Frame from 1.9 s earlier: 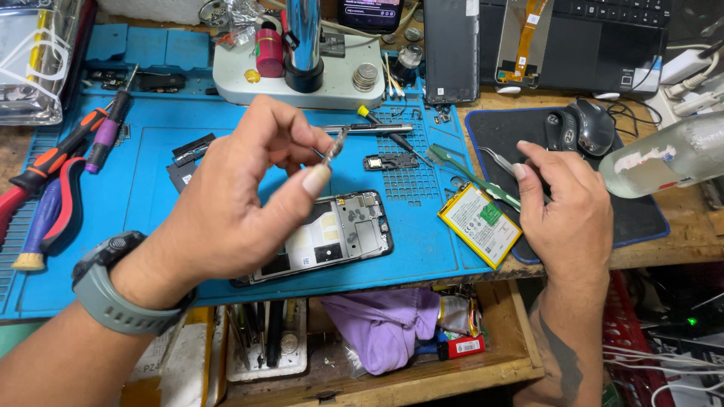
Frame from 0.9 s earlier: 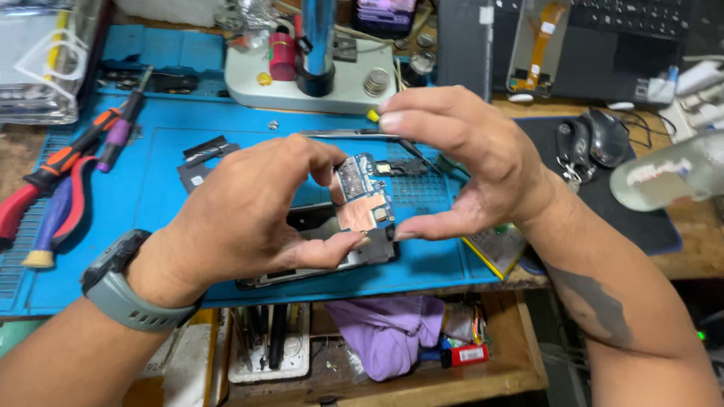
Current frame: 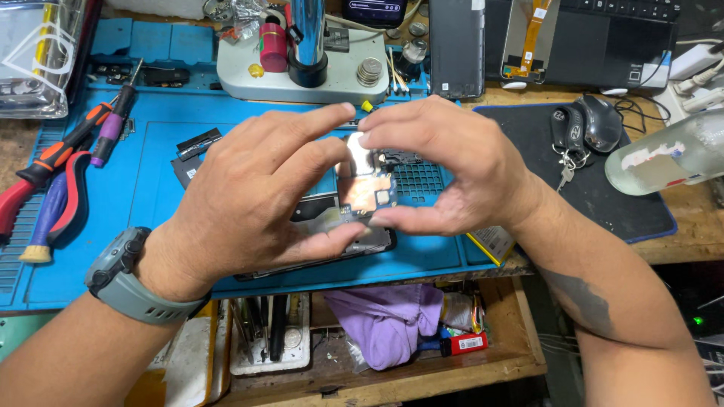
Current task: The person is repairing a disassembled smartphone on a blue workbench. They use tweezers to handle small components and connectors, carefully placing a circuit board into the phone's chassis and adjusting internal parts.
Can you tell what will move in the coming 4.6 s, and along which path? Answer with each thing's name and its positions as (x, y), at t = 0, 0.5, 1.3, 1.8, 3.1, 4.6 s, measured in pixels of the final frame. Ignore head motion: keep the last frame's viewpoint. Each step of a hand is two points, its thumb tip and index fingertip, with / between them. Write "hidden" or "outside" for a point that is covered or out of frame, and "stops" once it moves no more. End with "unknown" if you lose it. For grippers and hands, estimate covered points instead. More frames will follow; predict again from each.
blue circuit board with copper shield: (365, 183) (347, 163) (423, 110) (411, 152) (408, 156) (390, 245)
left hand: (354, 225)/(342, 156) (338, 192)/(324, 178) (357, 241)/(361, 214) (349, 277)/(393, 244) (342, 265)/(370, 241) (343, 282)/(347, 252)
right hand: (382, 212)/(374, 139) (355, 207)/(353, 177) (409, 148)/(422, 98) (404, 183)/(414, 131) (401, 188)/(404, 131) (422, 278)/(373, 210)

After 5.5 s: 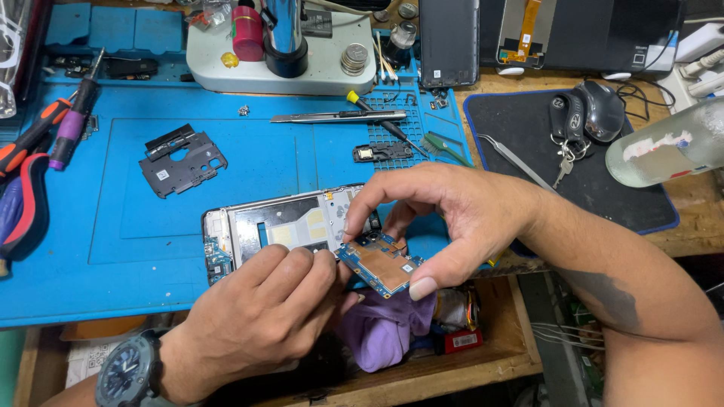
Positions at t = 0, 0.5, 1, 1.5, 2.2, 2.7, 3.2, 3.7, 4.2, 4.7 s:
blue circuit board with copper shield: (381, 262) (378, 220) (369, 221) (369, 220) (360, 222) stops
left hand: (338, 298)/(330, 264) (339, 291)/(354, 248) stops
right hand: (421, 293)/(357, 230) (398, 258)/(372, 195) (387, 263)/(362, 201) (387, 262)/(369, 202) (388, 273)/(357, 205) (387, 269)/(354, 202) (382, 246)/(356, 208) (379, 246)/(351, 206) (383, 255)/(351, 207) (385, 260)/(355, 213)

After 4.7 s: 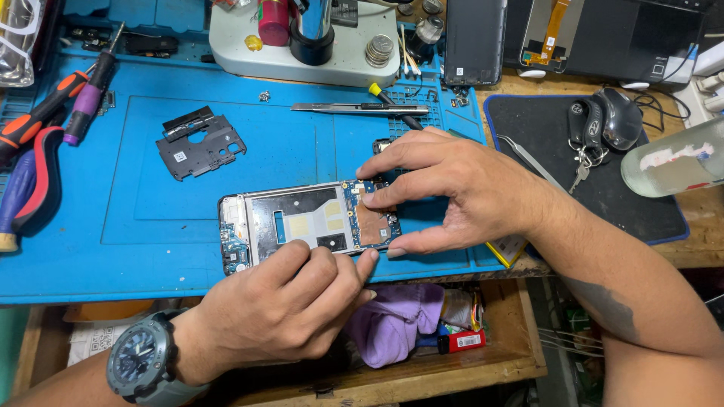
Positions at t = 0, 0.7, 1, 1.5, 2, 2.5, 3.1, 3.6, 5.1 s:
left hand: (361, 290)/(370, 246) (342, 292)/(374, 253) (358, 288)/(364, 226) (341, 267)/(362, 205) (337, 262)/(356, 204) (340, 262)/(353, 206) (341, 264)/(346, 205) stops
right hand: (397, 256)/(371, 207) (417, 192)/(401, 169) (409, 195)/(394, 178) (404, 200)/(385, 180) (402, 180)/(386, 164) (398, 252)/(383, 179) (392, 258)/(383, 183) (391, 259)/(381, 185) (393, 239)/(363, 175)

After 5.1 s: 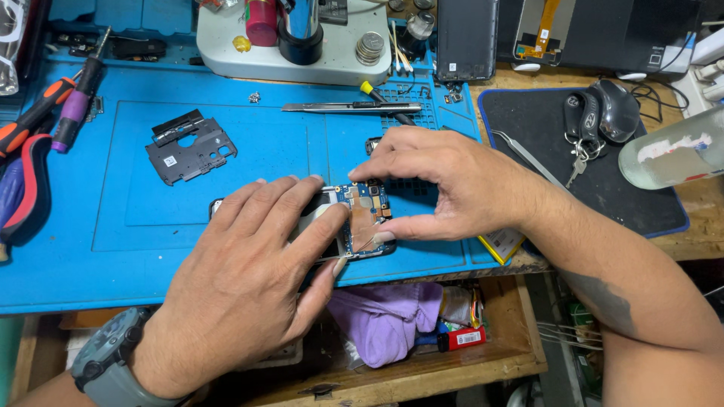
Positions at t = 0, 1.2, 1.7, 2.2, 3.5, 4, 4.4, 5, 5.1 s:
left hand: (335, 268)/(336, 203) (339, 265)/(340, 202) (331, 269)/(357, 207) (330, 268)/(355, 208) (331, 267)/(358, 217) (334, 273)/(348, 216) (331, 270)/(345, 213) (331, 267)/(323, 211) (330, 267)/(324, 214)
right hand: (389, 238)/(356, 174) (391, 244)/(356, 188) (412, 207)/(395, 182) (408, 209)/(385, 187) (388, 192)/(382, 188) (388, 200)/(386, 201) (389, 187)/(382, 186) (408, 241)/(389, 192) (408, 247)/(395, 196)

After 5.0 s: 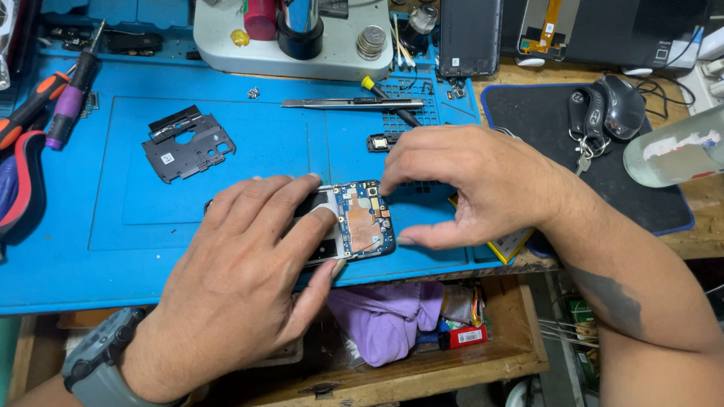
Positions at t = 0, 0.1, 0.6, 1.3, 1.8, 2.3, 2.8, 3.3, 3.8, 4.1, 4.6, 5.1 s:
left hand: (332, 266)/(323, 209) (330, 266)/(324, 212) (330, 269)/(334, 223) stops
right hand: (409, 240)/(390, 190) (410, 245)/(396, 194) (404, 251)/(398, 231) (399, 268)/(392, 229) (392, 262)/(394, 227) (396, 255)/(387, 208) (395, 261)/(373, 219) (398, 263)/(373, 219) (399, 259)/(372, 213) (399, 260)/(371, 213) (395, 247)/(371, 213) (407, 230)/(374, 215)

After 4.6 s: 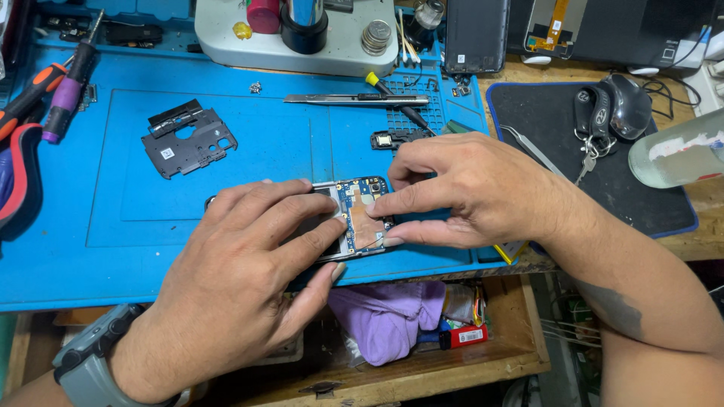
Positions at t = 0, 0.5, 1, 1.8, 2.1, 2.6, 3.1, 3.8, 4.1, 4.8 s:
right hand: (397, 246)/(374, 211) (410, 229)/(377, 213) (417, 203)/(401, 189) (412, 215)/(395, 199) (422, 229)/(402, 215) (416, 232)/(387, 212) (420, 234)/(390, 213) (409, 260)/(376, 226) (401, 285)/(360, 256) (412, 270)/(387, 235)

